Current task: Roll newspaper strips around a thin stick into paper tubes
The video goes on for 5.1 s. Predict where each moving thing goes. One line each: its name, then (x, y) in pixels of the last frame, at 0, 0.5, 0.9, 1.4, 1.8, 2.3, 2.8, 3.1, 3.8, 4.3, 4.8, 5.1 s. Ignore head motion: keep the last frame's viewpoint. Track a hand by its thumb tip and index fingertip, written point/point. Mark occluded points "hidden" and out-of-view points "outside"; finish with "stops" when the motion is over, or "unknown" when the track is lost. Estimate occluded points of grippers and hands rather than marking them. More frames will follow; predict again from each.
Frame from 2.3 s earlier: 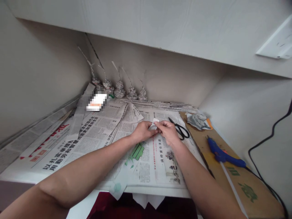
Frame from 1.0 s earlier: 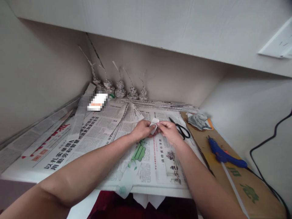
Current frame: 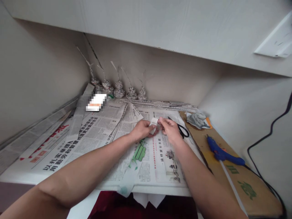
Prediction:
left hand: (157, 127)/(157, 130) (157, 126)/(157, 127) (155, 125)/(156, 126) (155, 125)/(155, 120) (155, 126)/(154, 120) (154, 127)/(155, 121) (154, 127)/(155, 121) (154, 128)/(156, 122) (156, 129)/(156, 123) (157, 128)/(155, 130) stops
right hand: (161, 118)/(159, 122) (189, 117)/(195, 114) (190, 116)/(192, 117) (160, 119)/(158, 121) (155, 123)/(154, 125) (155, 122)/(155, 126) (155, 122)/(156, 126) (155, 122)/(156, 125) (154, 120)/(158, 127) (155, 120)/(157, 125) (157, 118)/(157, 124) (154, 122)/(154, 123)

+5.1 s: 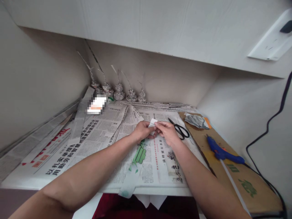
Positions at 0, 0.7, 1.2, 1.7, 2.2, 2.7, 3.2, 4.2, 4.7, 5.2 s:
left hand: (158, 127)/(158, 130) (159, 129)/(158, 132) (161, 131)/(159, 133) (161, 130)/(160, 134) (163, 131)/(161, 135) (164, 132)/(162, 134) (164, 132)/(163, 135) (164, 133)/(161, 138) stops

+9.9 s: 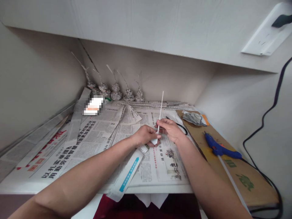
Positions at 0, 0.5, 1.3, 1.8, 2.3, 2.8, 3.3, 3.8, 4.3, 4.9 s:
right hand: (158, 121)/(159, 124) (158, 122)/(156, 124) (158, 122)/(157, 125) (160, 117)/(159, 122) (189, 116)/(189, 114) (185, 113)/(190, 115) (158, 117)/(154, 118) (159, 119)/(158, 121) stops

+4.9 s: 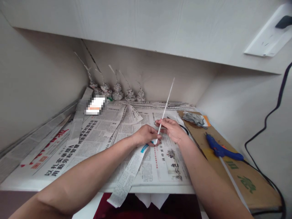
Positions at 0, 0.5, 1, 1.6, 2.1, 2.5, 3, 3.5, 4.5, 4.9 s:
newspaper strip with green and blue print: (147, 145) (151, 143) (155, 141) (155, 141) (155, 140) (156, 140) (156, 138) (158, 135) (159, 131) (161, 127)

